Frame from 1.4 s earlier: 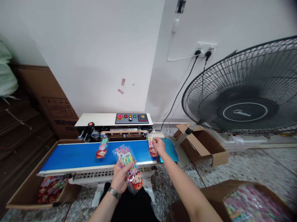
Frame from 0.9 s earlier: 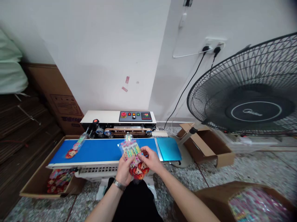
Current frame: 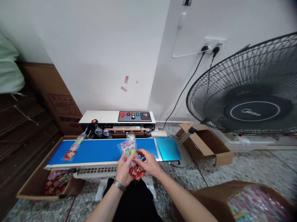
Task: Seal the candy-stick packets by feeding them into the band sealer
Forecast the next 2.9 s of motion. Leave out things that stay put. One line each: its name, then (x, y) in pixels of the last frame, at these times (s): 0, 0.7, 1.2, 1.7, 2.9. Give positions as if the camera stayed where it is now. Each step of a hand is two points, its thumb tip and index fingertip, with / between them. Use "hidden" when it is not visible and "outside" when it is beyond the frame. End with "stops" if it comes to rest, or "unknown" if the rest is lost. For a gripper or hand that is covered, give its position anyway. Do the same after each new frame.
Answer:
first bunch of candy-stick packets: (132, 158) (132, 162) (134, 166) (129, 168) (127, 164)
candy-stick packet: hidden (147, 145) (118, 147) (118, 147) hidden
left hand: (134, 153)/(132, 150) (133, 154)/(132, 151) (136, 160)/(134, 155) (133, 161)/(131, 156) (129, 158)/(128, 158)
right hand: (137, 159)/(137, 151) (149, 143)/(150, 137) (138, 156)/(135, 148) (135, 155)/(133, 152) (155, 139)/(156, 138)

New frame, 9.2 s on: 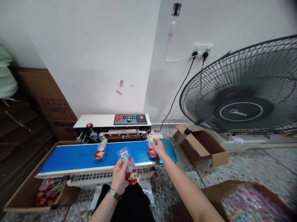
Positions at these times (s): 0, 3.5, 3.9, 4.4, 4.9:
third bunch of candy-stick packets: hidden outside (181, 203) (133, 174) (127, 166)
right hand: (151, 142)/(152, 140) outside (183, 196)/(180, 171) (140, 167)/(143, 155) (153, 144)/(153, 143)

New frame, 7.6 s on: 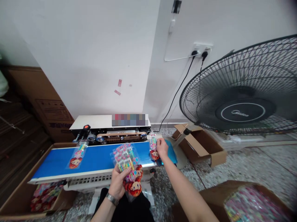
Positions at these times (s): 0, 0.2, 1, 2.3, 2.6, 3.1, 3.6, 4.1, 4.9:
third bunch of candy-stick packets: (129, 169) (129, 168) (128, 169) (130, 170) (133, 171) (131, 170) (128, 171) (132, 174) (129, 169)
candy-stick packet: (154, 149) (144, 148) (96, 153) hidden hidden hidden hidden hidden hidden
candy-stick packet: hidden hidden (151, 148) (72, 155) (72, 155) hidden hidden hidden hidden
candy-stick packet: hidden hidden hidden hidden hidden (144, 155) (147, 148) (118, 151) (118, 151)
candy-stick packet: hidden hidden hidden hidden hidden hidden hidden (144, 155) (128, 144)
left hand: (130, 167)/(125, 157) (131, 167)/(126, 157) (131, 167)/(127, 158) (132, 167)/(128, 157) (135, 169)/(132, 160) (134, 167)/(130, 158) (131, 167)/(128, 158) (134, 166)/(130, 158) (131, 161)/(129, 156)
right hand: (158, 140)/(157, 141) (150, 140)/(148, 139) (154, 140)/(153, 140) (138, 148)/(136, 147) (137, 151)/(135, 150) (147, 145)/(145, 148) (149, 140)/(149, 137) (148, 145)/(146, 146) (132, 164)/(132, 155)

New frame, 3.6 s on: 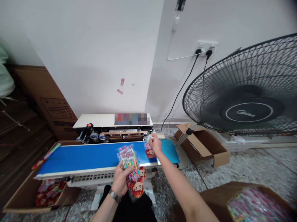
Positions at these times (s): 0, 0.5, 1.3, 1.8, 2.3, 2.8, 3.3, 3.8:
candy-stick packet: (149, 147) (121, 149) (121, 149) hidden hidden hidden hidden hidden
candy-stick packet: hidden (147, 154) (131, 143) (131, 143) (131, 143) hidden hidden hidden
candy-stick packet: hidden hidden hidden (154, 148) (128, 142) (128, 142) (128, 142) hidden
candy-stick packet: hidden hidden hidden hidden hidden (150, 147) (121, 149) (121, 149)
candy-stick packet: hidden hidden hidden hidden hidden hidden (143, 157) (146, 148)
left hand: (134, 165)/(131, 156) (137, 164)/(133, 156) (134, 160)/(132, 154) (133, 162)/(131, 157) (132, 157)/(131, 155) (132, 160)/(130, 157) (131, 156)/(132, 154) (131, 156)/(132, 154)
right hand: (151, 139)/(152, 136) (151, 144)/(149, 145) (135, 163)/(135, 154) (153, 141)/(156, 139) (137, 161)/(136, 155) (150, 141)/(152, 138) (144, 154)/(143, 151) (148, 144)/(149, 139)

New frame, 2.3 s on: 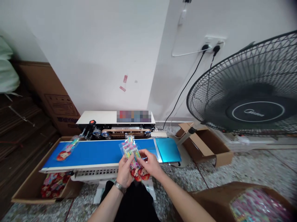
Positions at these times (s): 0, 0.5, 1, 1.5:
candy-stick packet: hidden (152, 145) (124, 146) (124, 146)
candy-stick packet: hidden hidden (145, 154) (148, 146)
right hand: (139, 158)/(138, 152) (152, 139)/(154, 136) (146, 151)/(145, 149) (150, 141)/(151, 137)

